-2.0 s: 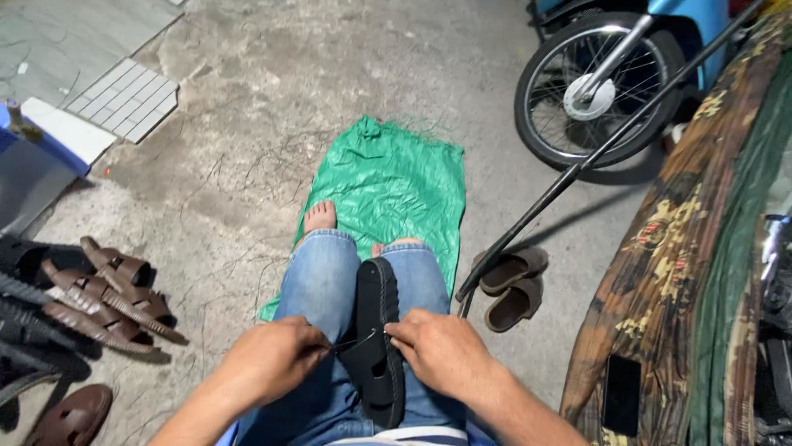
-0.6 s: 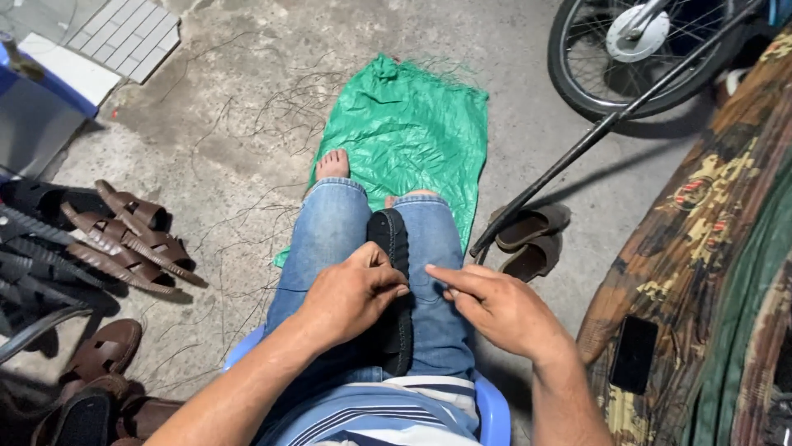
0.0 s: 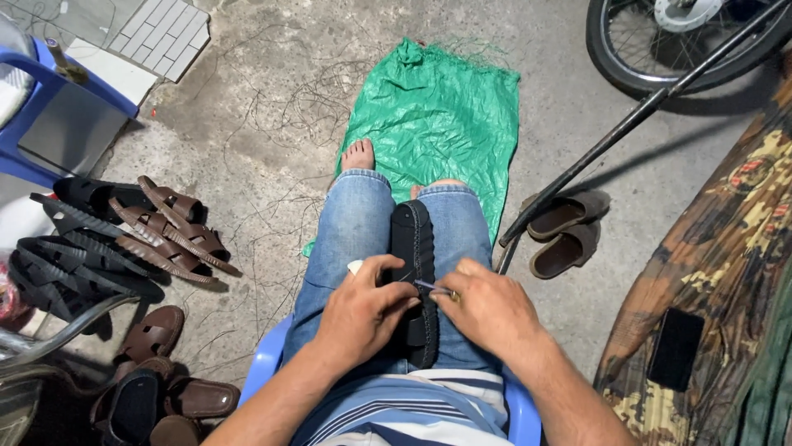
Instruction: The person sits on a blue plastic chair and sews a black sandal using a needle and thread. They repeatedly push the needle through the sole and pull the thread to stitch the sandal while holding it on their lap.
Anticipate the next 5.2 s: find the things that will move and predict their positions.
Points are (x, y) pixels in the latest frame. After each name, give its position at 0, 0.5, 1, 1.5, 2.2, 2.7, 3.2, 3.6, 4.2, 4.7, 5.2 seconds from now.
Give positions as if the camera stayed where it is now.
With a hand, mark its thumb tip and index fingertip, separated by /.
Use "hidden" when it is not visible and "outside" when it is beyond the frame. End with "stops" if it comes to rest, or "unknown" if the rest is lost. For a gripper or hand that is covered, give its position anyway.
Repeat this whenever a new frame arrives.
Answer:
brass-handled sewing awl: (445, 292) (663, 259) (455, 281) (455, 290) (424, 276) (420, 276) (416, 276) (420, 275) (457, 283) (493, 291) (445, 294)
thin dark thread: (406, 278) (458, 282) hidden hidden (400, 278) (398, 280) (395, 283) (393, 284) (403, 283) (452, 286) (419, 285)
left hand: (409, 302)/(413, 294) (388, 281)/(397, 266) (356, 231)/(371, 256) (378, 278)/(401, 252) (397, 295)/(392, 280) (422, 299)/(422, 292) (415, 299)/(417, 290) (367, 286)/(376, 291) (382, 283)/(427, 262) (428, 282)/(431, 275) (409, 305)/(414, 297)
right hand: (437, 298)/(440, 291) (656, 223)/(679, 219) (434, 277)/(428, 272) (429, 287)/(423, 280) (440, 282)/(419, 275) (445, 294)/(426, 283) (426, 282)/(422, 275) (430, 285)/(420, 274) (440, 289)/(424, 275) (473, 299)/(451, 249) (436, 299)/(438, 292)

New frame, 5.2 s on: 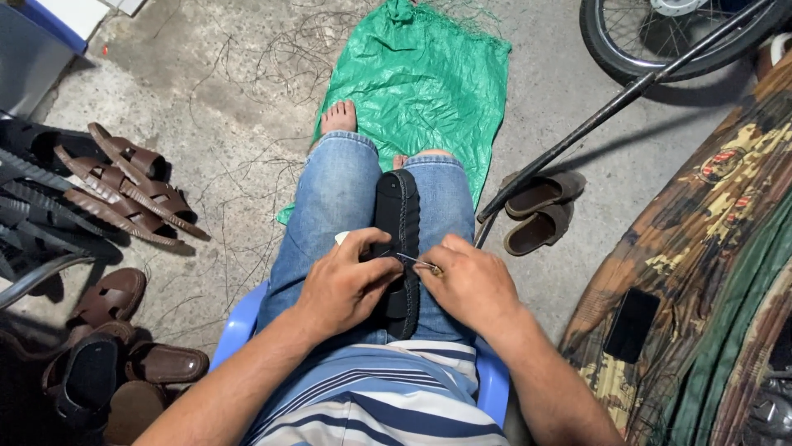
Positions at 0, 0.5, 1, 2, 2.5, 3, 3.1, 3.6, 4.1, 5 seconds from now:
brass-handled sewing awl: (429, 266) (569, 235) (452, 246) (412, 245) (409, 244) (406, 243) (407, 242) (409, 245) (465, 254) (638, 225)
thin dark thread: (403, 256) hidden hidden hidden hidden (374, 255) (380, 249) (409, 247) (437, 246) hidden
left hand: (393, 277)/(398, 268) (356, 255)/(368, 240) (345, 210)/(365, 223) (388, 262)/(393, 232) (395, 261)/(397, 250) (339, 258)/(341, 252) (357, 255)/(356, 253) (375, 248)/(410, 221) (416, 255)/(422, 246) (385, 266)/(391, 262)
right hand: (420, 271)/(422, 264) (596, 221)/(584, 202) (426, 247)/(422, 241) (430, 251)/(410, 241) (427, 256)/(410, 247) (413, 253)/(406, 244) (413, 252)/(405, 243) (412, 254)/(403, 241) (474, 254)/(444, 229) (690, 177)/(681, 172)

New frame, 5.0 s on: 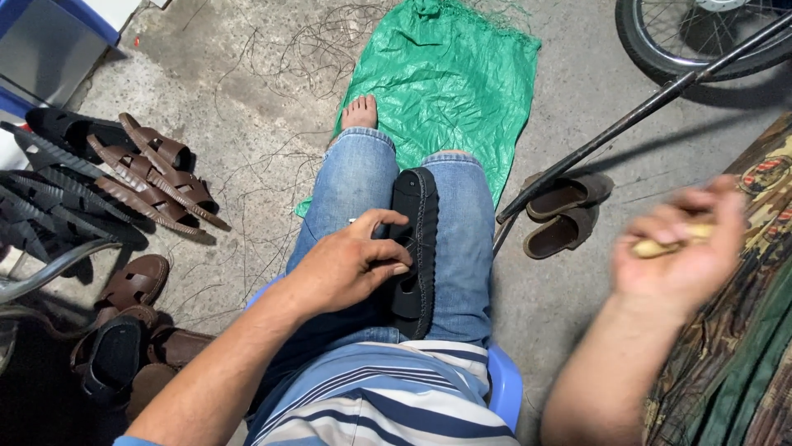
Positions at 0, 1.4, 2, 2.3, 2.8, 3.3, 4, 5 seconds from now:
brass-handled sewing awl: (671, 240) hidden (427, 245) (426, 245) (423, 244) (421, 243) (424, 240) (467, 255)
thin dark thread: hidden (386, 250) (405, 250) (405, 250) (407, 250) (408, 250) hidden hidden
left hand: (400, 270)/(407, 266) (288, 209)/(275, 209) (404, 261)/(401, 246) (406, 263)/(407, 252) (410, 263)/(414, 252) (398, 263)/(402, 255) (404, 256)/(416, 228) (421, 252)/(425, 243)
right hand: (733, 192)/(723, 187) (513, 267)/(495, 249) (449, 253)/(425, 244) (451, 260)/(431, 246) (442, 254)/(424, 246) (437, 255)/(428, 247) stops

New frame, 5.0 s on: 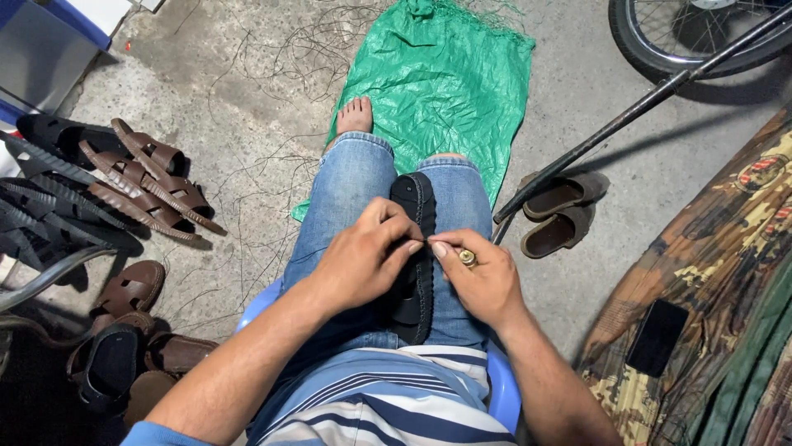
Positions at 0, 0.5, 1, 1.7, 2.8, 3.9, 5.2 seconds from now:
brass-handled sewing awl: (464, 255) (459, 261) (476, 264) (467, 253) (424, 244) (413, 239) (481, 239)
thin dark thread: hidden (403, 249) hidden hidden hidden (403, 242) (447, 233)
left hand: (417, 253)/(421, 243) (399, 276)/(408, 269) (374, 253)/(381, 248) (394, 251)/(406, 234) (385, 254)/(387, 231) (394, 247)/(395, 242) (402, 236)/(436, 221)
right hand: (430, 254)/(423, 243) (448, 261)/(446, 261) (460, 253)/(457, 233) (438, 246)/(433, 240) (443, 253)/(420, 240) (428, 249)/(418, 240) (492, 254)/(460, 227)

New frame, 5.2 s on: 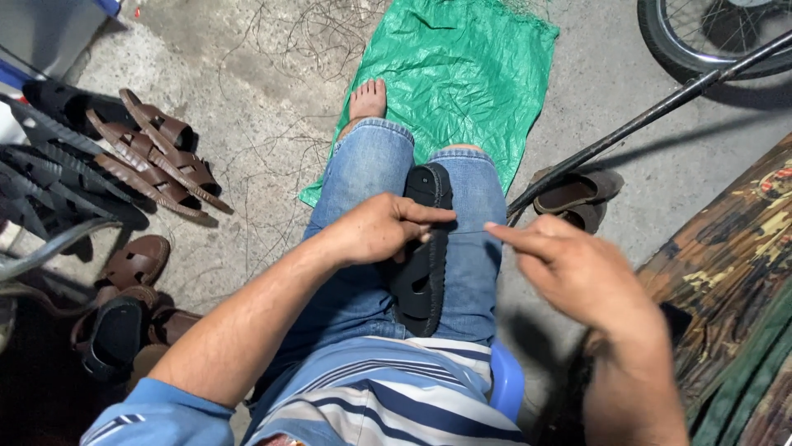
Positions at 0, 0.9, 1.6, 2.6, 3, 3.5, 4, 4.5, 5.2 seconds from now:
brass-handled sewing awl: (501, 240) (464, 243) (485, 256) (487, 255) (490, 248) (447, 233) (441, 234) stops
thin dark thread: (467, 233) hidden hidden hidden (395, 236) (406, 238) (416, 240) (425, 242) (449, 239)
left hand: (420, 233)/(455, 220) (414, 240)/(420, 214) (402, 248)/(399, 250) (437, 268)/(443, 234) (151, 152)/(133, 143) (429, 246)/(426, 235) (430, 245)/(434, 238) (415, 247)/(412, 244) (417, 243)/(426, 213)
right hand: (512, 257)/(481, 227) (447, 242)/(444, 231) (459, 252)/(459, 243) (460, 252)/(457, 246) (491, 250)/(465, 229) (469, 244)/(448, 231) (462, 254)/(445, 237) (453, 251)/(438, 238) (450, 252)/(437, 235)

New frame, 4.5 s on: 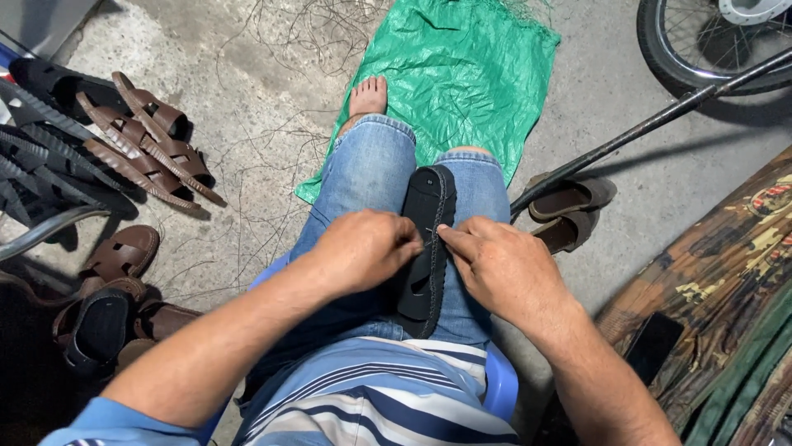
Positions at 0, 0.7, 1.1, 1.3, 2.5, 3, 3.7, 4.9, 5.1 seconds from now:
brass-handled sewing awl: (437, 233) (438, 232) (492, 239) (493, 243) (484, 240) (479, 238) (494, 240) (442, 230) (439, 229)
thin dark thread: (426, 240) (451, 238) (465, 236) hidden hidden hidden (393, 224) hidden hidden
left hand: (416, 245)/(412, 241) (418, 241)/(428, 211) (410, 227)/(456, 210) (415, 246)/(436, 212) (403, 256)/(412, 265) (423, 237)/(427, 222) (245, 166)/(230, 162) (431, 239)/(432, 235) (429, 242)/(429, 237)
right hand: (454, 250)/(440, 237) (452, 251)/(439, 233) (509, 261)/(482, 228) (458, 245)/(458, 239) (459, 232)/(458, 223) (458, 235)/(459, 231) (496, 245)/(473, 220) (465, 242)/(446, 229) (455, 240)/(442, 228)

